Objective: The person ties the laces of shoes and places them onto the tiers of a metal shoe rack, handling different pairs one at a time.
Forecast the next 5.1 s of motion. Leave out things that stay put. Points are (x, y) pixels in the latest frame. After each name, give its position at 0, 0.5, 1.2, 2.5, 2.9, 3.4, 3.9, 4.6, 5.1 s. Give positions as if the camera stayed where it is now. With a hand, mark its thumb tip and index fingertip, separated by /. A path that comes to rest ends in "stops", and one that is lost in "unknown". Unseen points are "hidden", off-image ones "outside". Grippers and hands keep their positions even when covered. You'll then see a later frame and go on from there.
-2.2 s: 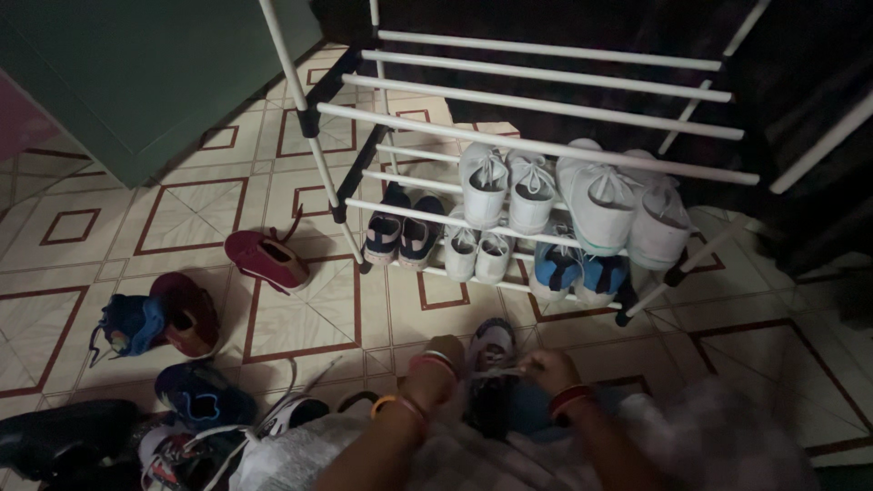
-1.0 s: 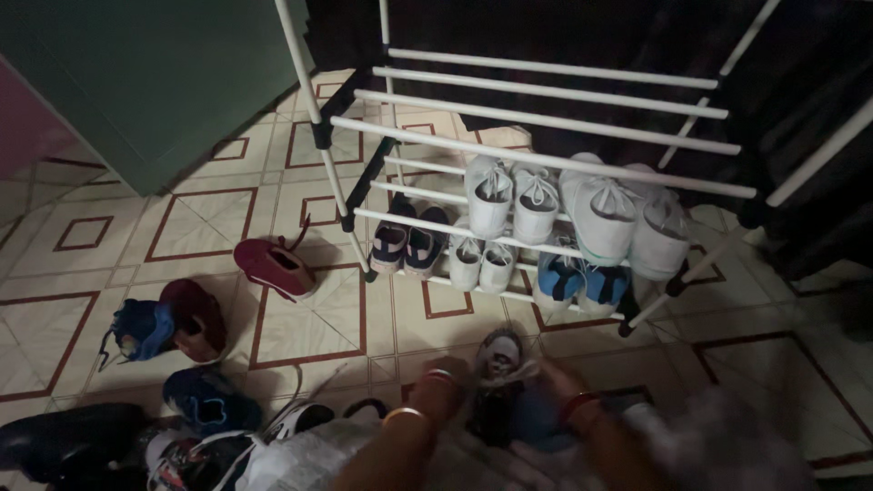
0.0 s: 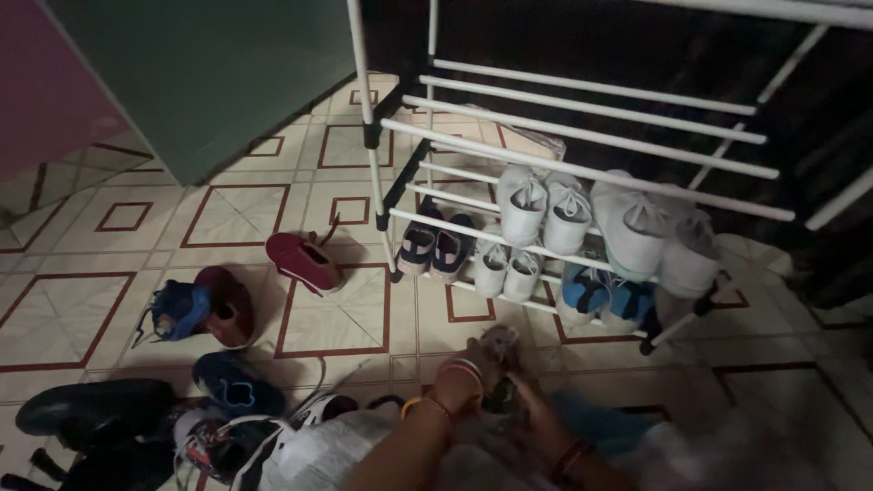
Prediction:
grey, blue and red sneaker: (501, 371) (465, 315) (419, 172) (429, 185) stops
grey, blue and red sneaker: (210, 443) (210, 443) (210, 443) hidden (197, 449) (307, 287) (506, 381) (497, 391) (507, 384)
left hand: (499, 379)/(483, 361) (388, 272)/(370, 256) (381, 261)/(373, 252) (241, 402)/(226, 394) (216, 465)/(183, 462) (297, 329)/(281, 293) (501, 388)/(488, 354) (510, 401)/(483, 353) (512, 380)/(492, 349)
right hand: (496, 418)/(509, 370) (472, 373)/(478, 348) (413, 203)/(421, 174) (544, 401)/(555, 357) (549, 400)/(557, 358) (543, 402)/(546, 373) (535, 396)/(540, 377) (518, 420)/(523, 382) (542, 406)/(537, 376)

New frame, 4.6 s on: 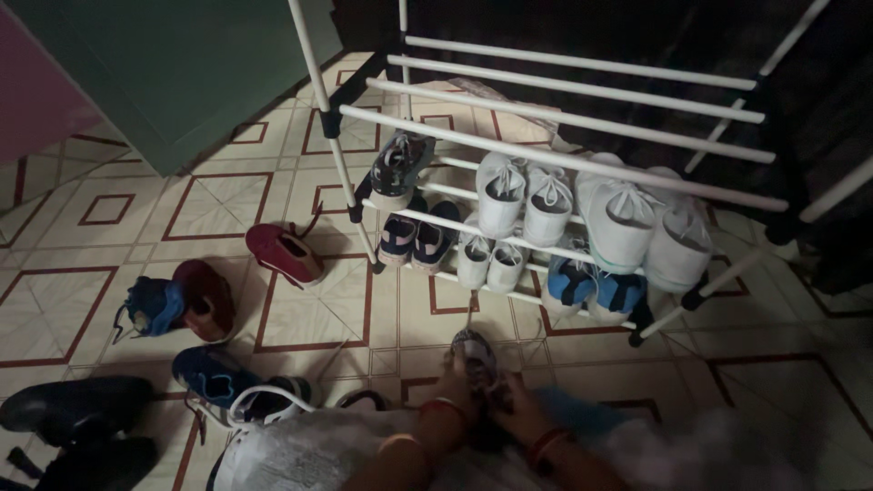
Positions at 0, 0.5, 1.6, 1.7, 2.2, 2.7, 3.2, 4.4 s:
grey, blue and red sneaker: (477, 379) (490, 375) (484, 357) (486, 358) (485, 374) (483, 380) stops
left hand: (482, 393)/(456, 344) (479, 374)/(460, 342) (497, 374)/(495, 358) (501, 383)/(506, 372) (481, 363)/(491, 366) (489, 381)/(493, 381) (487, 379)/(495, 369) (468, 364)/(464, 363)
right hand: (491, 410)/(498, 372) (516, 396)/(513, 366) (503, 377)/(496, 348) (494, 386)/(485, 353) (503, 373)/(499, 373) (502, 377)/(493, 369) (498, 384)/(494, 386) (514, 373)/(516, 373)

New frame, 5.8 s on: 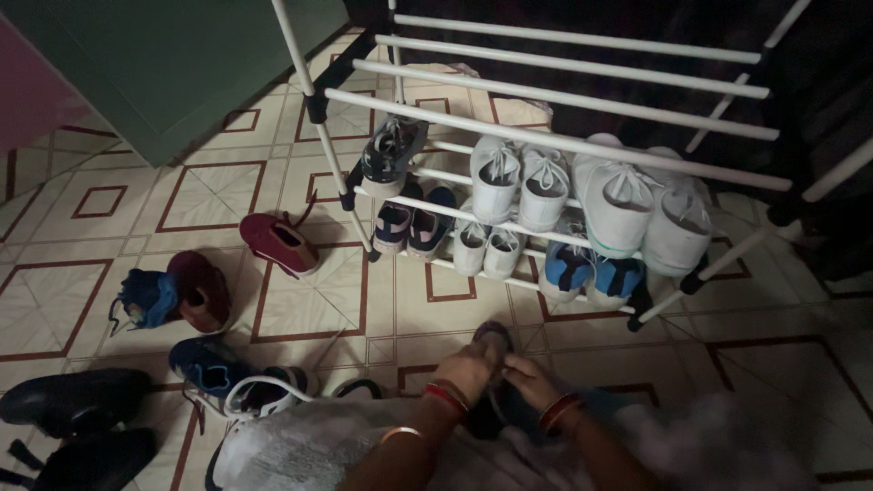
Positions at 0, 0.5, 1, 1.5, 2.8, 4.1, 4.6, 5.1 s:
grey, blue and red sneaker: (490, 374) (490, 376) (491, 376) (495, 367) (478, 303) (430, 166) stops
left hand: (488, 366)/(490, 355) (471, 383)/(464, 372) (479, 377)/(467, 379) (458, 408)/(456, 398) (462, 351)/(442, 332) (349, 270)/(349, 259) (396, 302)/(397, 294) (283, 377)/(286, 362)
right hand: (505, 372)/(493, 366) (512, 370)/(513, 372) (519, 374)/(529, 373) (532, 358)/(535, 348) (484, 386)/(492, 361) (426, 233)/(451, 182) (509, 383)/(516, 330) (519, 370)/(523, 328)

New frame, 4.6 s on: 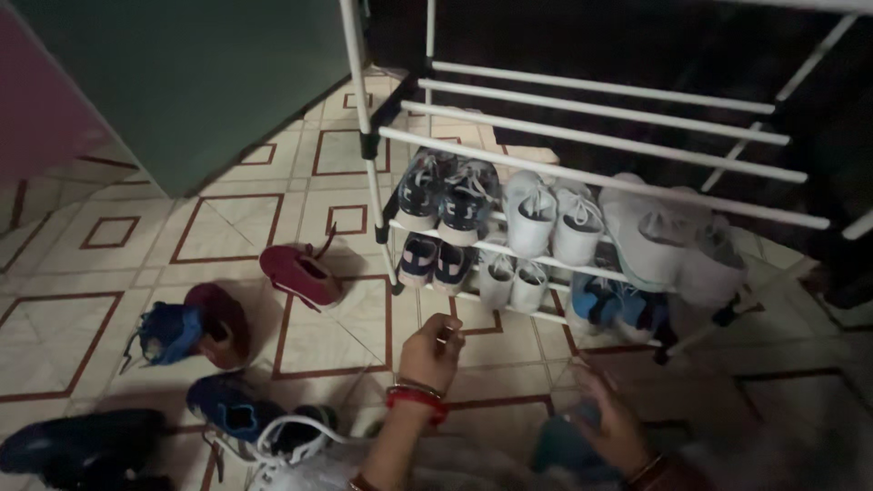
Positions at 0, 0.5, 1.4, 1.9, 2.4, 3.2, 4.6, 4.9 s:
white and black sneaker: (296, 438) (320, 433) (527, 378) (533, 391) (528, 387) (528, 395) stops
left hand: (457, 332)/(457, 324) (335, 409)/(335, 394) (517, 414)/(520, 406) (533, 418)/(527, 397) (536, 397)/(528, 384) (551, 404)/(510, 376) (542, 397)/(550, 396) (545, 412)/(549, 405)
right hand: (566, 416)/(573, 362) (571, 403)/(573, 360) (555, 390)/(546, 392) (546, 414)/(543, 393) (575, 376)/(559, 373) (543, 411)/(553, 365) (577, 380)/(562, 357) (549, 401)/(536, 395)

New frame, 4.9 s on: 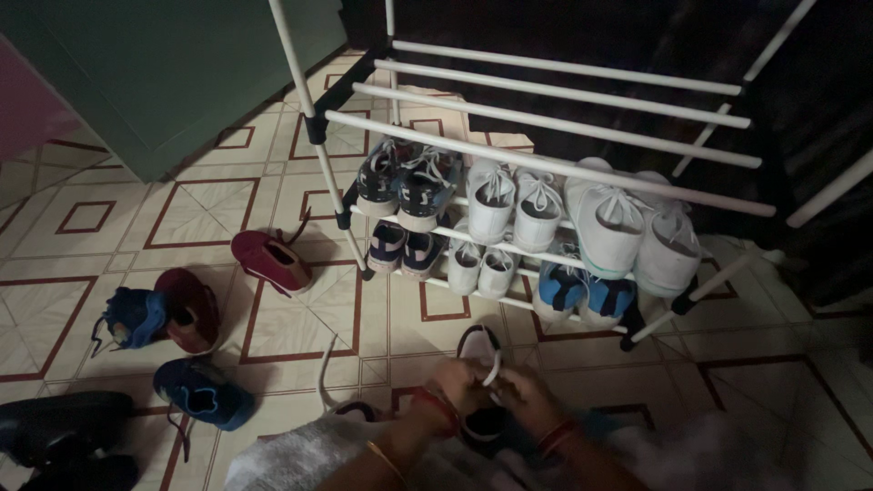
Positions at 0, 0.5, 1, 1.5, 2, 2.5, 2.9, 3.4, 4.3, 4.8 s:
white and black sneaker: (482, 383) (486, 399) (488, 396) (490, 396) (493, 395) (492, 400) (493, 401) (498, 400) (503, 388) (508, 396)
left hand: (488, 397)/(494, 390) (480, 390)/(478, 385) (476, 375)/(482, 377) (497, 395)/(498, 391) (509, 410)/(499, 402) (506, 403)/(509, 401) (493, 395)/(500, 389) (490, 391)/(506, 376) (494, 436)/(496, 430) (480, 440)/(481, 431)
right hand: (497, 386)/(486, 380) (500, 389)/(494, 383) (513, 393)/(512, 388) (504, 385)/(497, 381) (496, 394)/(494, 389) (511, 376)/(492, 376) (500, 383)/(492, 386) (504, 391)/(500, 388) (517, 373)/(518, 363) (526, 374)/(532, 355)

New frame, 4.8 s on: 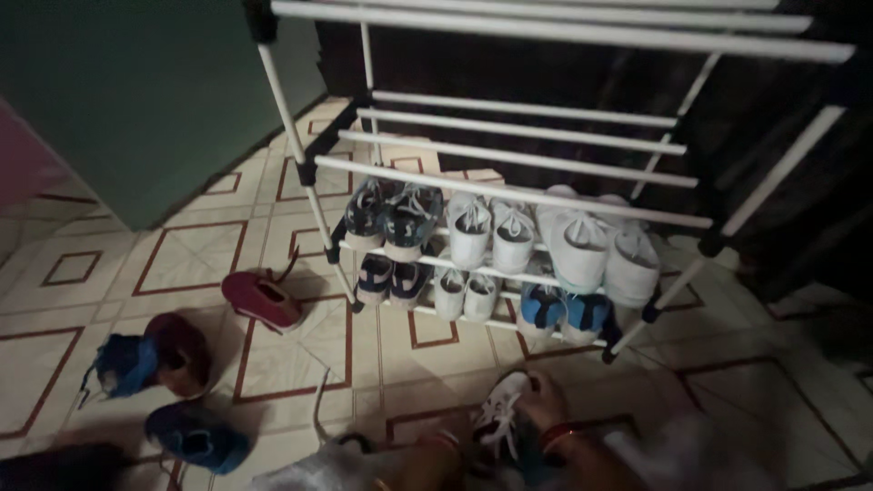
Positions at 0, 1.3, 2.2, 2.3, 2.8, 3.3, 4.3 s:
white and black sneaker: (501, 413) (627, 192) (669, 155) (692, 153) (687, 160) stops
white and black sneaker: (349, 445) hidden hidden hidden hidden (315, 460) (482, 428)
left hand: (476, 456)/(476, 448) (469, 366)/(484, 359) (473, 382)/(480, 379) (470, 386)/(475, 383) (395, 409)/(385, 404) (347, 450)/(334, 440) (455, 378)/(429, 360)
right hand: (516, 390)/(521, 371) (635, 234)/(670, 200) (644, 209)/(716, 143) (646, 216)/(730, 155) (553, 389)/(586, 340) (548, 386)/(572, 345) (502, 441)/(487, 408)

